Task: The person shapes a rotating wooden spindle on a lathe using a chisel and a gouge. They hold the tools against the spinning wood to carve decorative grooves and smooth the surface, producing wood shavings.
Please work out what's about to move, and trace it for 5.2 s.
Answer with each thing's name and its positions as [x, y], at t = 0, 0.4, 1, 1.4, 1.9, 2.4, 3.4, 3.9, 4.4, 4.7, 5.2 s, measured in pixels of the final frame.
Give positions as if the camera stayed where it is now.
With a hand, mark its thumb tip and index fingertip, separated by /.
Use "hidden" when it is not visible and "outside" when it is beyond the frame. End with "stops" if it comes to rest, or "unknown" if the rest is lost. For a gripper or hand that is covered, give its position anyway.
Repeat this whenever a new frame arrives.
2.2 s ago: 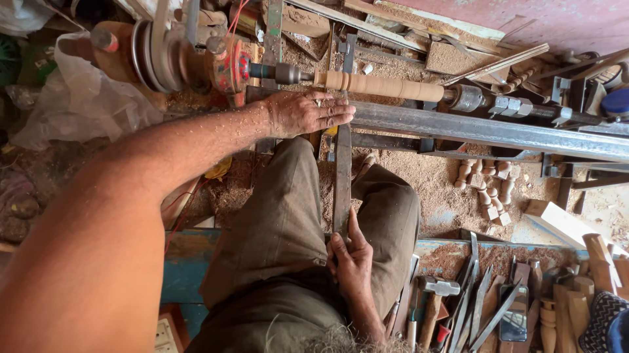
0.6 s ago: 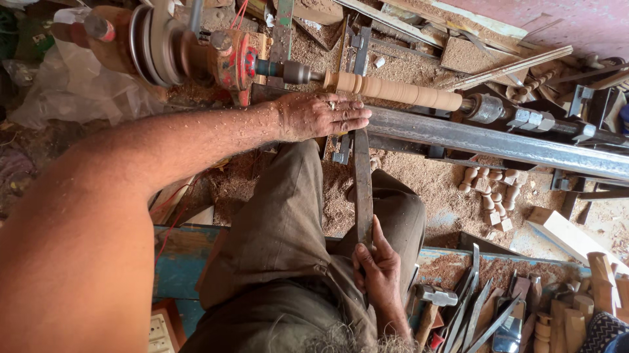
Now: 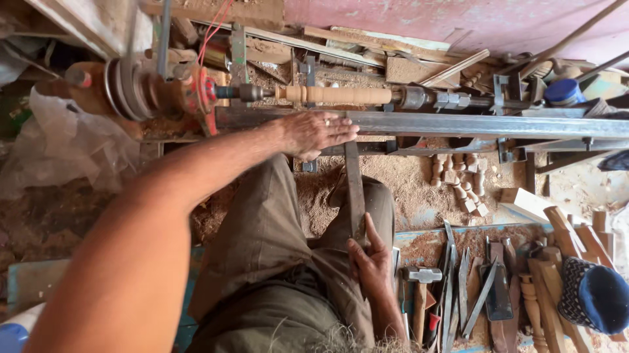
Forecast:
long flat steel chisel: [354, 183] [363, 185] [363, 186] [360, 185] [351, 189] [349, 186] [367, 184] [365, 184] [361, 186] stops
left hand: [325, 144]/[357, 133] [317, 143]/[359, 131] [316, 150]/[357, 133] [314, 142]/[352, 134] [311, 145]/[351, 137] [315, 148]/[353, 134] [320, 143]/[357, 130] [322, 136]/[363, 131] [319, 141]/[361, 132] [317, 140]/[359, 131] [314, 145]/[357, 133]
right hand: [349, 241]/[368, 213] [363, 238]/[378, 212] [370, 243]/[380, 216] [367, 242]/[377, 215] [351, 246]/[363, 220] [348, 243]/[362, 218] [372, 236]/[382, 210] [367, 238]/[379, 213] [362, 239]/[373, 214] [369, 238]/[377, 211] [363, 242]/[371, 217]

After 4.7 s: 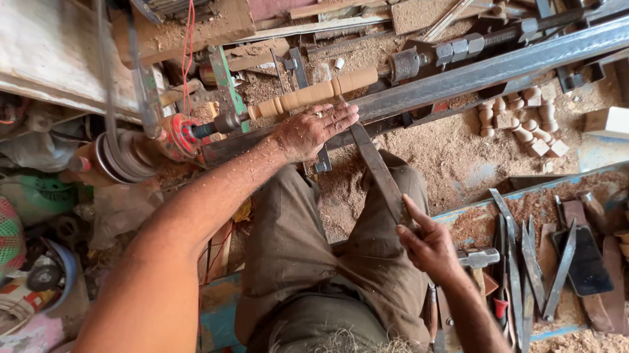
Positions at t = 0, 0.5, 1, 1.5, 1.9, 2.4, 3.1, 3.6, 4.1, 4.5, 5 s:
long flat steel chisel: [378, 172] [374, 176] [375, 174] [383, 166] [390, 164] [383, 170] [404, 162] [410, 156] [406, 155] [402, 154] [398, 159]
left hand: [319, 137]/[359, 115] [318, 143]/[356, 119] [325, 125]/[362, 113] [327, 129]/[366, 108] [331, 131]/[367, 106] [341, 114]/[377, 106] [346, 115]/[378, 106] [346, 114]/[378, 105] [344, 109]/[372, 99] [338, 110]/[372, 101] [335, 118]/[369, 106]
right hand: [398, 231]/[403, 198] [391, 237]/[398, 205] [388, 235]/[398, 201] [397, 227]/[407, 194] [407, 222]/[416, 188] [390, 226]/[403, 195] [426, 219]/[431, 185] [443, 211]/[442, 179] [443, 209]/[442, 176] [437, 207]/[438, 176] [427, 214]/[429, 182]

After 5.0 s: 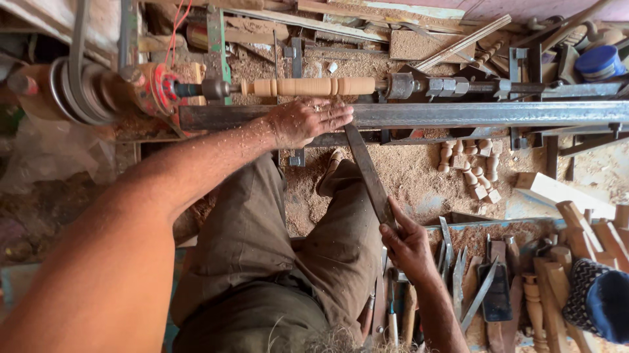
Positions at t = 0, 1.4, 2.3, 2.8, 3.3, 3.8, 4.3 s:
long flat steel chisel: [368, 173] [354, 177] [349, 179] [340, 180] [325, 181] stops
left hand: [319, 119]/[355, 116] [325, 122]/[344, 117] [325, 122]/[345, 117] [328, 121]/[338, 119] [319, 132]/[334, 121] stops
right hand: [381, 228]/[389, 200] [361, 235]/[371, 206] [353, 236]/[365, 209] [342, 239]/[356, 211] [317, 241]/[334, 216] stops

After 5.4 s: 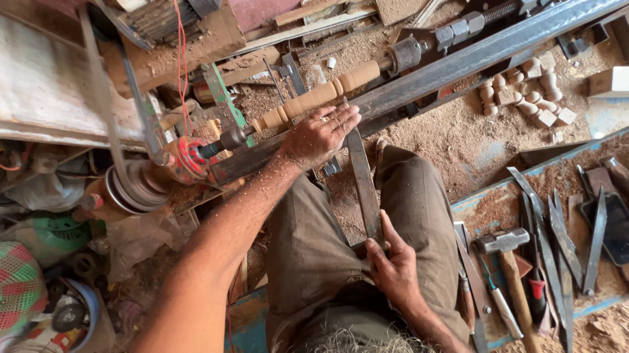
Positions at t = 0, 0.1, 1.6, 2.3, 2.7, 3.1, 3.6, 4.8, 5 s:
long flat steel chisel: [364, 180] [366, 179] [381, 169] [394, 159] [381, 167] [391, 165] [400, 155] [398, 159] [404, 149]
left hand: [342, 127]/[358, 114] [342, 126]/[358, 113] [347, 119]/[357, 113] [351, 149]/[357, 108] [316, 162]/[357, 110] [318, 147]/[358, 111] [319, 144]/[356, 111] [334, 125]/[361, 106] [335, 127]/[361, 105]
right hand: [368, 245]/[381, 212] [373, 241]/[385, 208] [404, 233]/[411, 197] [427, 213]/[423, 184] [400, 227]/[408, 192] [419, 225]/[422, 189] [443, 205]/[438, 171] [436, 216]/[433, 180] [454, 197]/[445, 164]

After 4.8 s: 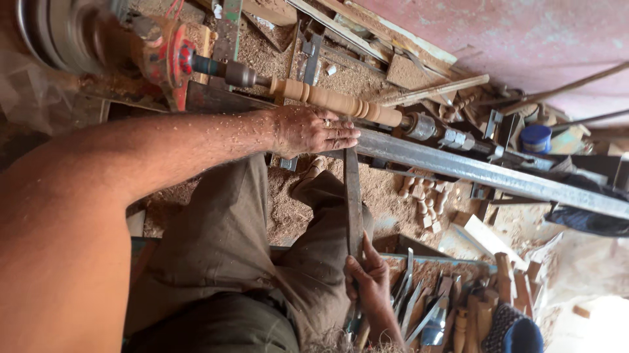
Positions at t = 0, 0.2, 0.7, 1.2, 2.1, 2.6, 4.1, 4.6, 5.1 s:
long flat steel chisel: [353, 199] [361, 194] [349, 196] [325, 196] [361, 193] [329, 198] [337, 195] [378, 184] [361, 188]
left hand: [323, 136]/[357, 139] [323, 138]/[358, 138] [323, 129]/[355, 135] [309, 133]/[353, 137] [326, 133]/[356, 135] [316, 130]/[355, 137] [313, 129]/[356, 135] [327, 123]/[356, 129] [329, 129]/[354, 130]
right hand: [350, 260]/[363, 230] [370, 253]/[377, 223] [344, 261]/[357, 231] [298, 250]/[320, 225] [364, 253]/[373, 223] [305, 253]/[326, 227] [316, 250]/[337, 223] [398, 240]/[399, 213] [370, 250]/[379, 223]

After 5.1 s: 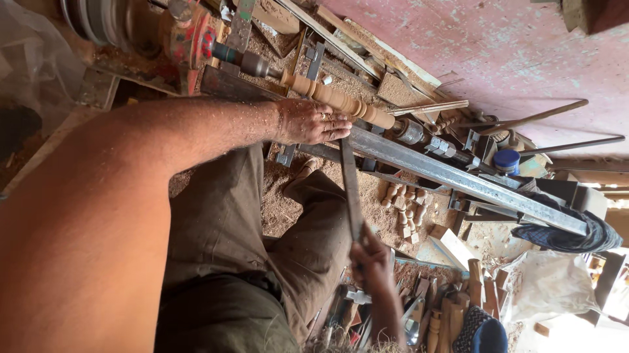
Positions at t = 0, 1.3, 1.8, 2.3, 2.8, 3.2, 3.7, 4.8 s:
long flat steel chisel: [351, 186] [326, 186] [354, 182] [332, 185] [350, 185] [343, 187] [337, 187] [338, 184]
right hand: [355, 246]/[364, 221] [307, 241]/[323, 216] [360, 242]/[367, 215] [313, 243]/[332, 215] [355, 242]/[363, 217] [343, 248]/[354, 225] [328, 245]/[342, 221] [340, 241]/[349, 218]

